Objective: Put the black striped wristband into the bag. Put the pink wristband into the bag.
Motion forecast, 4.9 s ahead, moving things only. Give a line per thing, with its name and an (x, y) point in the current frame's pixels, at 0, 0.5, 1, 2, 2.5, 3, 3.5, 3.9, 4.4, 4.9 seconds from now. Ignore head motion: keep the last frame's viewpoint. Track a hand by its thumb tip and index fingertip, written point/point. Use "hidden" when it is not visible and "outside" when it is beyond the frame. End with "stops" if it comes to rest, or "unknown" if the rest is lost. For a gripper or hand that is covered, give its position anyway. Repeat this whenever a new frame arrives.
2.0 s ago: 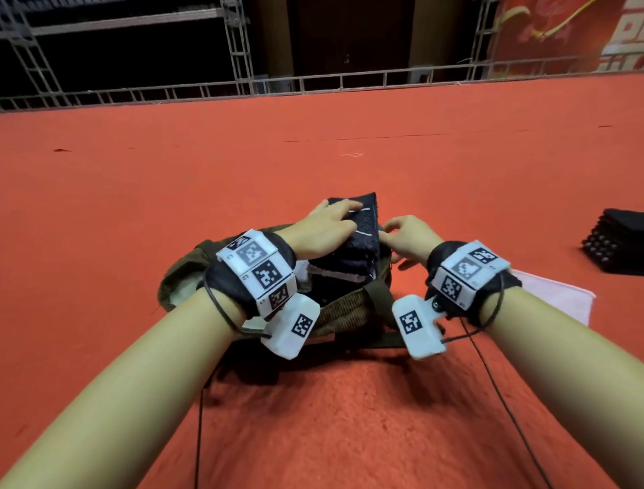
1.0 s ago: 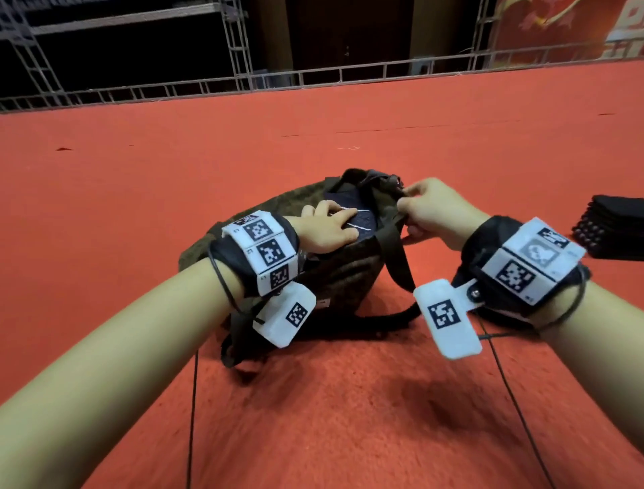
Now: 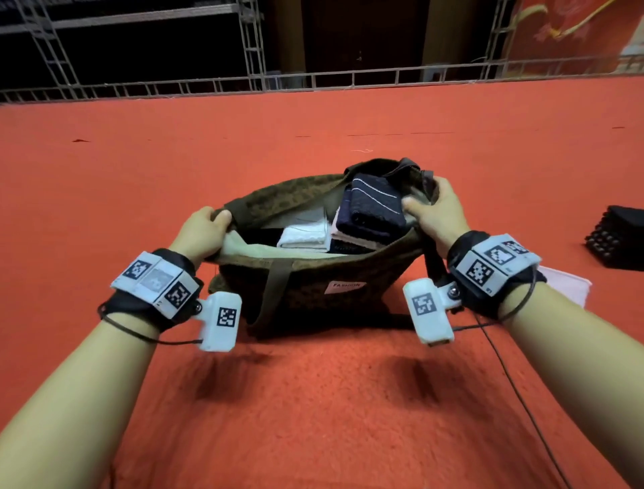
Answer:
olive leopard-print tote bag: (322, 257) (328, 274) (346, 281) (384, 264) (384, 264) (384, 264) (384, 264) (325, 286) (320, 269) (328, 254)
wristband stack with navy white-lined top: (370, 210) (385, 218) (384, 220) (397, 214) stops
wristband stack with pink top: (563, 287) (563, 287) (563, 287) (537, 294) (540, 308) (583, 233) (406, 183) (322, 181) (302, 227) (276, 232)
left hand: (227, 210)/(224, 225) (261, 230)/(251, 226) (366, 236)/(381, 246) (516, 271)/(464, 269) (514, 285)/(485, 293) (568, 201)/(535, 190) (324, 153)/(323, 174) (271, 242)/(250, 243) (251, 194)/(233, 212) (248, 201)/(249, 185)
right hand: (404, 200)/(417, 180) (387, 207)/(416, 191) (391, 225)/(413, 197) (533, 269)/(529, 277) (530, 305)/(533, 311) (557, 238)/(529, 216) (403, 173)/(385, 183) (337, 166)/(328, 190) (304, 208)/(288, 220) (262, 220)/(281, 233)

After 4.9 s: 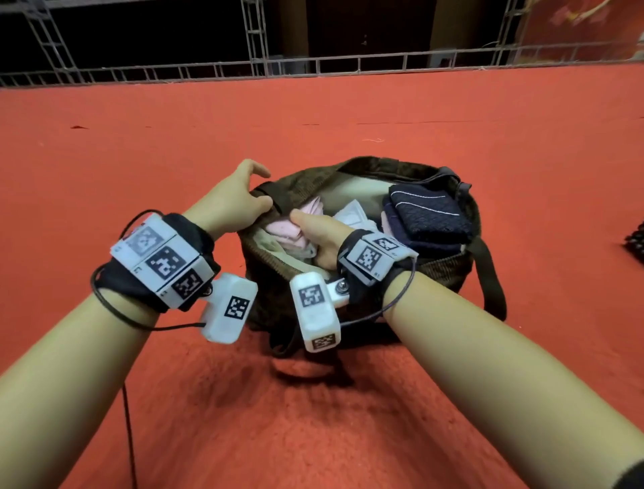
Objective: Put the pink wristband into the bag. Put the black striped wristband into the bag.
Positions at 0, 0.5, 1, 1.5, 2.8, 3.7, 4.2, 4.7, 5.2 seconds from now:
olive leopard-print tote bag: (357, 257) (361, 273) (359, 276) (365, 281) (410, 284) (381, 281) stops
wristband stack with pink top: (294, 230) (303, 240) (302, 251) (306, 242) stops
black thin-striped wristband stack: outside outside outside outside outside outside outside outside (607, 289)
black wristband stack with wide grey stripes: (636, 244) (636, 244) (636, 244) (636, 244) hidden (642, 260) (635, 260) (616, 275) (563, 326)
left hand: (267, 197)/(268, 180) (291, 214)/(276, 192) (283, 229)/(277, 221) (291, 242)/(290, 200) (491, 176)/(490, 183) outside outside outside (610, 299)/(605, 301)
right hand: (280, 217)/(297, 230) (337, 218)/(330, 224) (334, 223)/(321, 222) (331, 259)/(343, 236) (542, 210)/(524, 210) outside outside outside (635, 285)/(622, 295)

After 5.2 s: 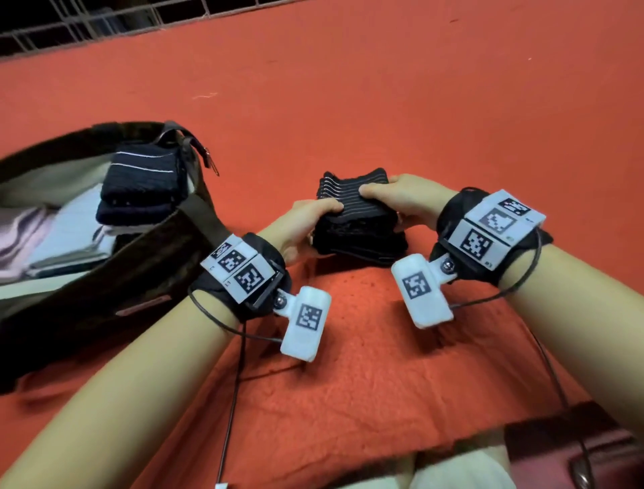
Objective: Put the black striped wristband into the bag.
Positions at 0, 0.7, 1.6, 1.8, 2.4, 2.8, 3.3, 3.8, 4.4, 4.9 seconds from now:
black thin-striped wristband stack: (354, 199) (314, 202) outside outside (47, 202) (57, 202) (49, 213) stops
black wristband stack with wide grey stripes: (359, 240) (332, 246) (332, 246) (332, 246) (332, 246) (333, 241) (333, 241) (334, 230) (175, 194) outside
left hand: (341, 209)/(344, 211) (299, 208)/(300, 218) outside outside (40, 191)/(33, 218) (108, 216)/(102, 211) (176, 167)/(183, 176) (320, 208)/(307, 191) (112, 201)/(144, 197) outside
right hand: (356, 189)/(359, 201) (322, 192)/(319, 180) (8, 128)/(18, 118) outside/(7, 131) (280, 183)/(264, 183) (307, 229)/(310, 216) (311, 224)/(346, 202) (333, 215)/(330, 193) (114, 158)/(84, 94) outside

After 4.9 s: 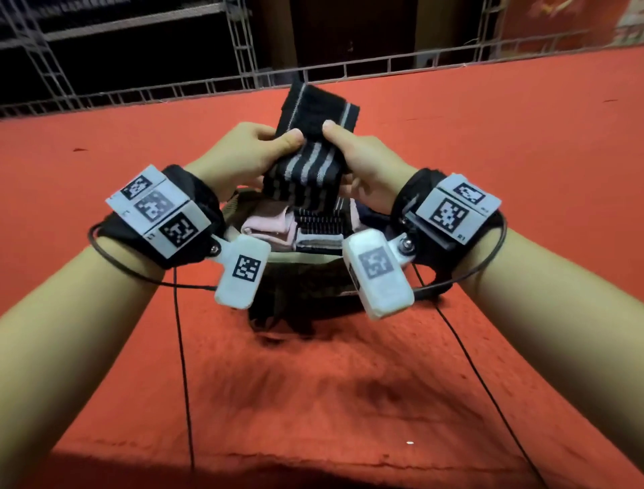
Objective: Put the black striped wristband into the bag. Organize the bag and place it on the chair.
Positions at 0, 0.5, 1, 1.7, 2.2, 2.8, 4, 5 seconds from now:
olive leopard-print tote bag: (317, 267) (312, 263) (308, 241) (317, 237) (320, 252) (328, 247) (355, 221) (363, 259)
wristband stack with navy white-lined top: (366, 216) (366, 216) (366, 216) (366, 216) (366, 216) (366, 216) (366, 216) (435, 199)
black wristband stack with wide grey stripes: (312, 149) (321, 152) (267, 173) (253, 194) (277, 205) (279, 205) hidden (328, 224)
left hand: (303, 130)/(303, 157) (264, 205)/(248, 202) (240, 152)/(240, 163) (228, 167)/(247, 152) (292, 237)/(297, 193) (281, 221)/(290, 192) (222, 130)/(232, 149) (305, 217)/(341, 214)
right hand: (320, 128)/(312, 145) (349, 132)/(342, 149) (283, 165)/(277, 179) (263, 188)/(266, 185) (336, 199)/(323, 194) (353, 243)/(353, 245) (482, 107)/(490, 129) (427, 204)/(410, 185)

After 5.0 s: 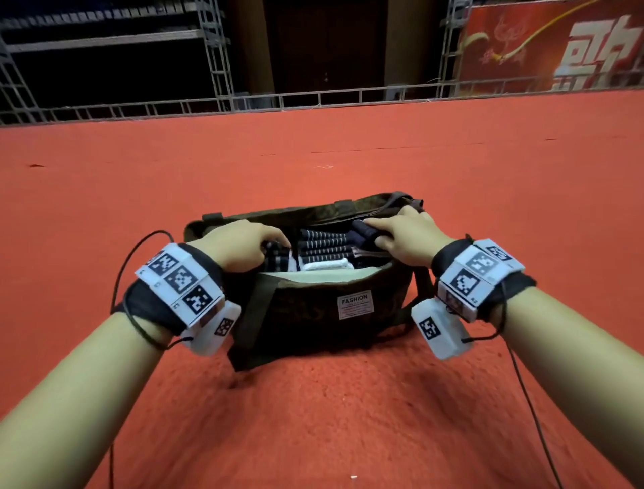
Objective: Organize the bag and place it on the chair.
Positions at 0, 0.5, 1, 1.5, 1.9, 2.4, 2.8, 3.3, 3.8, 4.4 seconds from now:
olive leopard-print tote bag: (317, 287) (328, 283) (330, 261) (329, 268) (332, 281) (338, 270) (329, 270) (326, 272) (325, 241) (353, 269)
wristband stack with navy white-lined top: (370, 236) (399, 223) stops
black wristband stack with wide grey stripes: (276, 256) (299, 233) (299, 233) (299, 233) (299, 233) hidden hidden hidden hidden hidden
left hand: (259, 246)/(296, 243) (236, 216)/(223, 200) (215, 161)/(215, 169) (229, 163)/(237, 162) (302, 303)/(308, 274) (249, 218)/(260, 217) (257, 215)/(247, 185) (255, 229)/(261, 211) (234, 153)/(233, 164) (264, 176)/(260, 183)
right hand: (376, 235)/(361, 216) (404, 202)/(405, 198) (413, 157)/(428, 175) (443, 154)/(449, 163) (412, 202)/(417, 198) (437, 231)/(438, 225) (407, 206)/(414, 186) (424, 182)/(415, 206) (452, 130)/(448, 151) (462, 167)/(472, 157)

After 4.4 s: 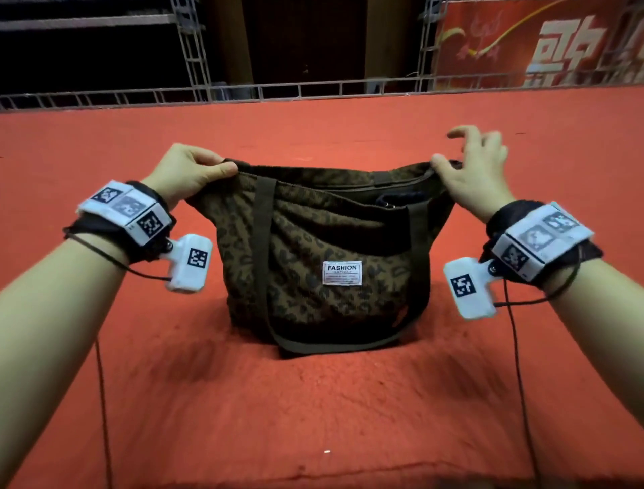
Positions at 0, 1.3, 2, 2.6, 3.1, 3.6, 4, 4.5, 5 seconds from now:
olive leopard-print tote bag: (327, 257) (333, 288) (333, 294) (337, 295) (340, 289) (347, 289) (342, 285) stops
wristband stack with navy white-lined top: (401, 200) (383, 240) (397, 240) (397, 240) hidden hidden hidden hidden hidden
left hand: (237, 165)/(232, 172) (359, 274)/(344, 234) (307, 274)/(321, 261) (384, 229)/(379, 209) (398, 254)/(401, 247) (425, 238)/(410, 246) (474, 151)/(471, 158) (488, 141)/(492, 152) (475, 120)/(483, 124)
right hand: (429, 156)/(439, 147) (380, 240)/(368, 222) (404, 225)/(388, 228) (429, 261)/(436, 252) (453, 212)/(451, 191) (496, 188)/(495, 187) (506, 135)/(500, 119) (535, 99)/(501, 102) (501, 117)/(505, 125)

